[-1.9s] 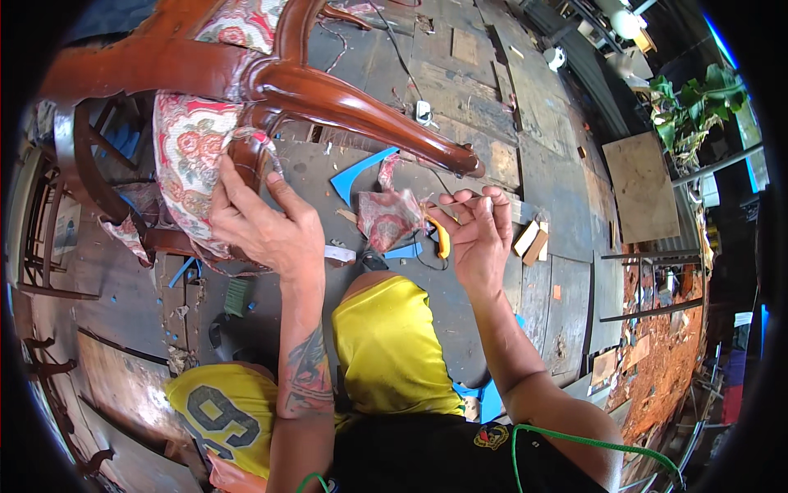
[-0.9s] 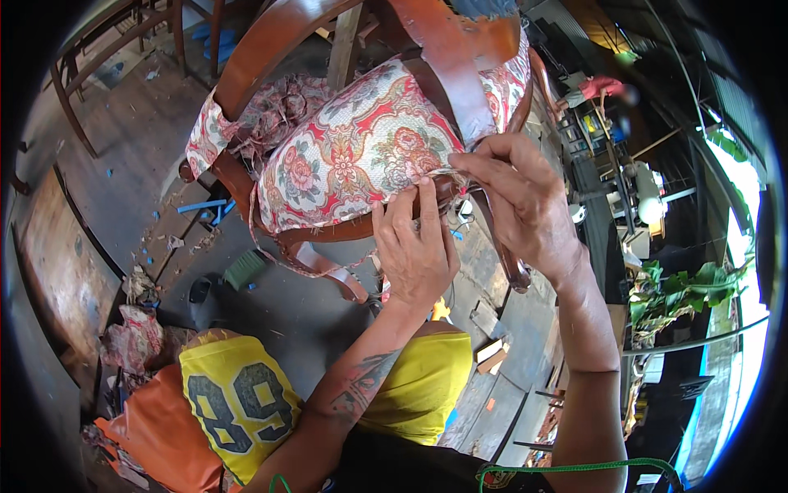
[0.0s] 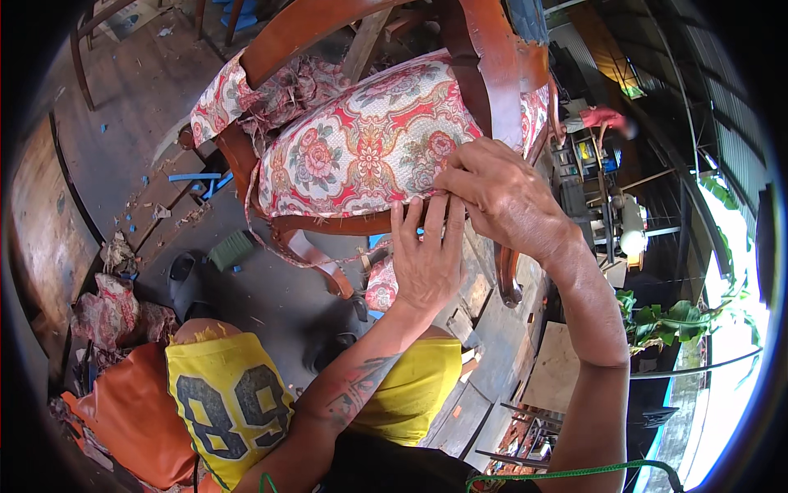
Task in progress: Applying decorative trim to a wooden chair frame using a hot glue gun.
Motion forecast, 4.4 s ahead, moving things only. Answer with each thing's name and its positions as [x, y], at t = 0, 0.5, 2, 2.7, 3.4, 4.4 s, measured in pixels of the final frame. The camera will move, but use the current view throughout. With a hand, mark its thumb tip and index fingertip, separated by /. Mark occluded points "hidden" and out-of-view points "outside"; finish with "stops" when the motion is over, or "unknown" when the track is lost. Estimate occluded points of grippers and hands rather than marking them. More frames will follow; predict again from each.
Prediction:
floral fabric trim strip: [425, 196] [424, 197] [428, 194] [442, 189] [438, 190] [474, 194]
right hand: [460, 196]/[454, 186] [469, 199]/[460, 189] [457, 187]/[452, 180] [478, 178]/[462, 173] [459, 182]/[448, 176] [512, 285]/[506, 278]

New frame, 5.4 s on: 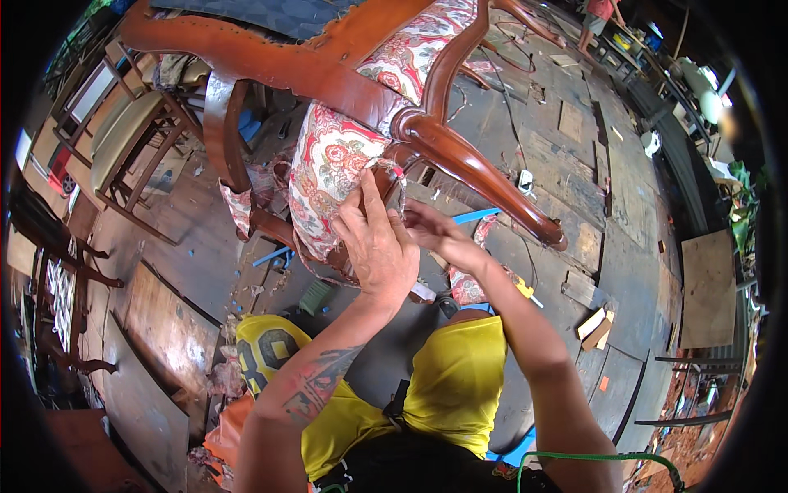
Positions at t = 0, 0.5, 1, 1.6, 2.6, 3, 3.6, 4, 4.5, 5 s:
floral fabric trim strip: [399, 185] [441, 212] [457, 160] [431, 166] [468, 183] [480, 144] [493, 126] [489, 132] [495, 134] [445, 173]
left hand: [390, 217]/[368, 171] [394, 213]/[371, 171] [397, 213]/[366, 170] [383, 216]/[366, 171] [376, 225]/[369, 189] [309, 220]/[314, 193] [189, 375]/[195, 368] [214, 381]/[221, 368] [298, 347]/[321, 340] [280, 239]/[292, 224]
right hand: [413, 235]/[406, 208] [474, 286]/[473, 293] [460, 195]/[464, 183] [427, 186]/[416, 187] [493, 185]/[489, 179] [513, 148]/[513, 144] [519, 131]/[521, 129] [512, 137]/[514, 133] [515, 137]/[517, 130] [470, 178]/[470, 172]

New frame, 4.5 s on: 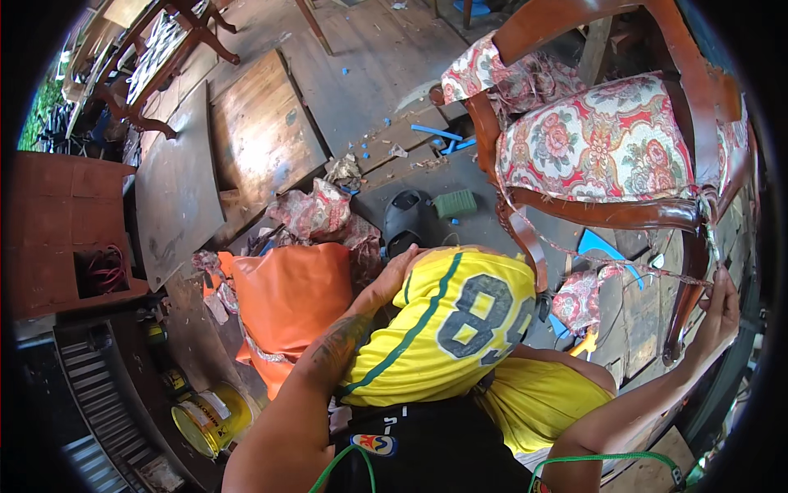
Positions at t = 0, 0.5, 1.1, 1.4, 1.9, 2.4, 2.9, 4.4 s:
floral fabric trim strip: [714, 253] [682, 249] [653, 242] [641, 246] [650, 204] [646, 187] [650, 191] [628, 199]
left hand: [416, 243]/[439, 251] [547, 160]/[548, 149] [633, 187]/[639, 176] [628, 211]/[646, 192] [627, 224]/[653, 191] [628, 235]/[648, 197] [638, 236]/[653, 192] [634, 221]/[647, 197]
right hand: [723, 274]/[723, 267] [697, 277]/[697, 270] [669, 273]/[660, 270] [701, 242]/[661, 243] [677, 207]/[671, 200] [682, 209]/[683, 187] [679, 219]/[684, 198] [658, 237]/[661, 219]

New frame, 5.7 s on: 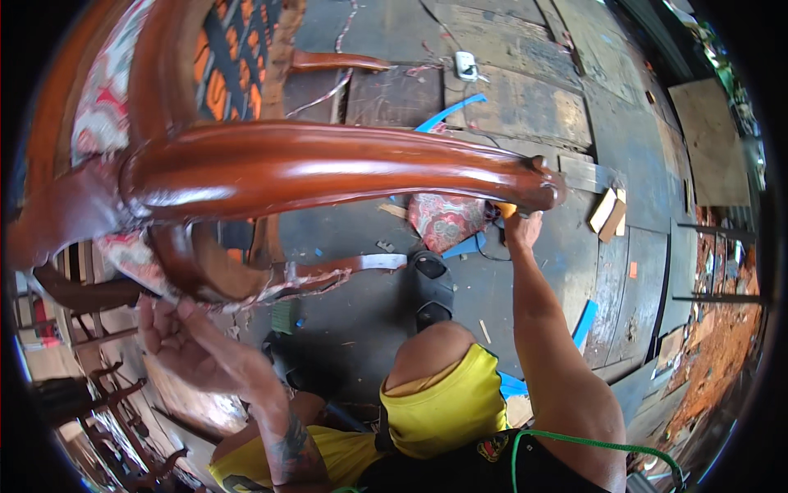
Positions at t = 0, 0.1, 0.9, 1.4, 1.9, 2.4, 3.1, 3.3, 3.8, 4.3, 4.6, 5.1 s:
floral fabric trim strip: [252, 299] [241, 304] [267, 282] [268, 300] stops
yellow hot glue gun: [506, 210] [509, 229] [608, 222] [712, 343] [341, 309] [286, 327] [155, 457] [157, 446] [112, 440] hidden hidden hidden
left hand: [175, 308]/[145, 303] [173, 306]/[137, 306] [203, 309]/[167, 310] [524, 414]/[463, 341] [414, 365]/[316, 315] [372, 366]/[275, 337] [263, 491]/[214, 446] [262, 479]/[219, 430] [156, 459]/[126, 402] unknown
right hand: [509, 210]/[520, 206] [505, 209]/[518, 210] [588, 234]/[588, 227] [682, 393]/[667, 242] [337, 384]/[323, 316] [308, 414]/[277, 330] [500, 315]/[511, 327] [500, 320]/[514, 332] [518, 314]/[535, 325] [505, 334]/[514, 359] [511, 342]/[525, 361] [502, 357]/[515, 362]

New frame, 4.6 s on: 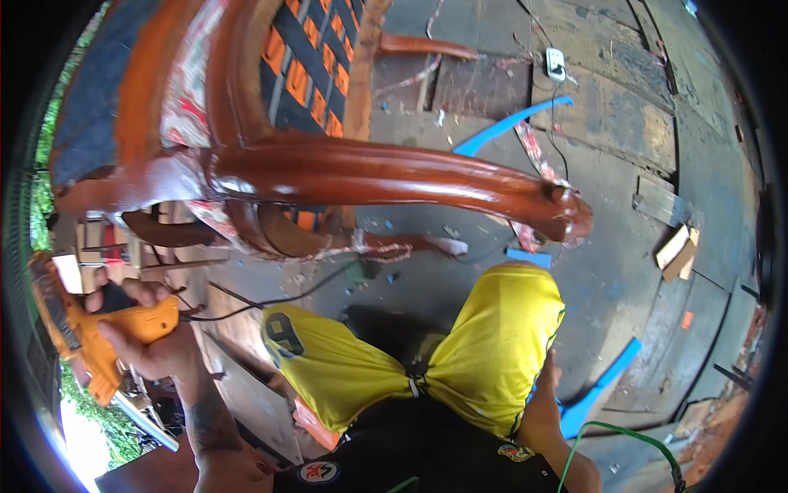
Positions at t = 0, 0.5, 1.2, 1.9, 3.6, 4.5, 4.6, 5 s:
yellow hot glue gun: [86, 330] [93, 308] [122, 304] [217, 330] [143, 329] [129, 312] [132, 312] [150, 330]
broken blue plastic chair piece: [573, 417] [573, 417] [573, 417] [573, 417] [575, 411] [429, 393] [425, 385] [593, 384]
left hand: [101, 330]/[99, 292] [106, 330]/[109, 282] [147, 326]/[147, 287] [194, 287]/[193, 257] [147, 324]/[151, 291] [144, 315]/[155, 296] [146, 316]/[157, 297] [160, 332]/[164, 305]
right hand: [552, 355]/[559, 378] [534, 367]/[547, 375] [530, 340]/[536, 346] [602, 405]/[601, 402] [581, 403]/[583, 400] [536, 385]/[537, 382] [536, 384]/[538, 380] [550, 358]/[550, 353]

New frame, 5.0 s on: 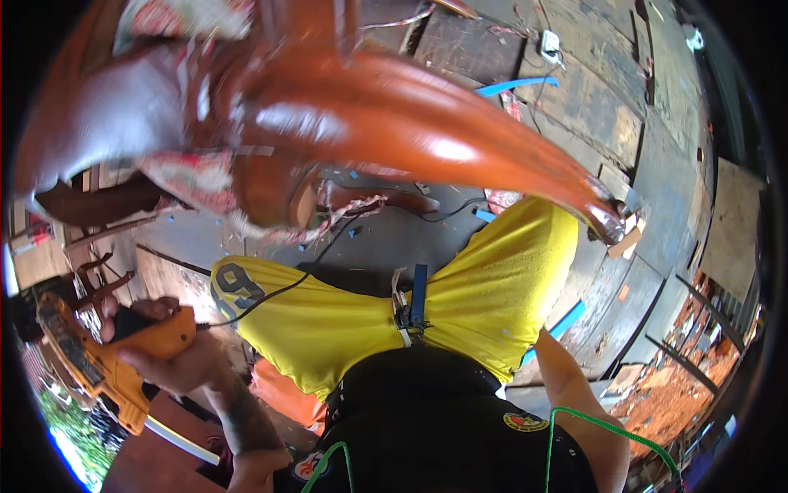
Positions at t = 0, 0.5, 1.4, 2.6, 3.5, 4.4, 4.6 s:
floral fabric trim strip: [314, 232] [314, 232] [314, 232] [314, 232] [314, 232] [295, 178] [296, 179]
yellow hot glue gun: [101, 357] [216, 382] [450, 313] [402, 284] [594, 273] [456, 253] [462, 243]
left hand: [116, 358]/[109, 312] [297, 367]/[241, 353] [525, 365]/[491, 336] [514, 329]/[458, 285] [353, 342]/[261, 295] [292, 194]/[272, 203] [297, 203]/[271, 208]
right hand: [502, 313]/[501, 309] [631, 253]/[636, 227] [423, 392]/[419, 326] [363, 355]/[373, 273] [483, 383]/[507, 244] [426, 323]/[437, 277] [420, 317]/[440, 266]

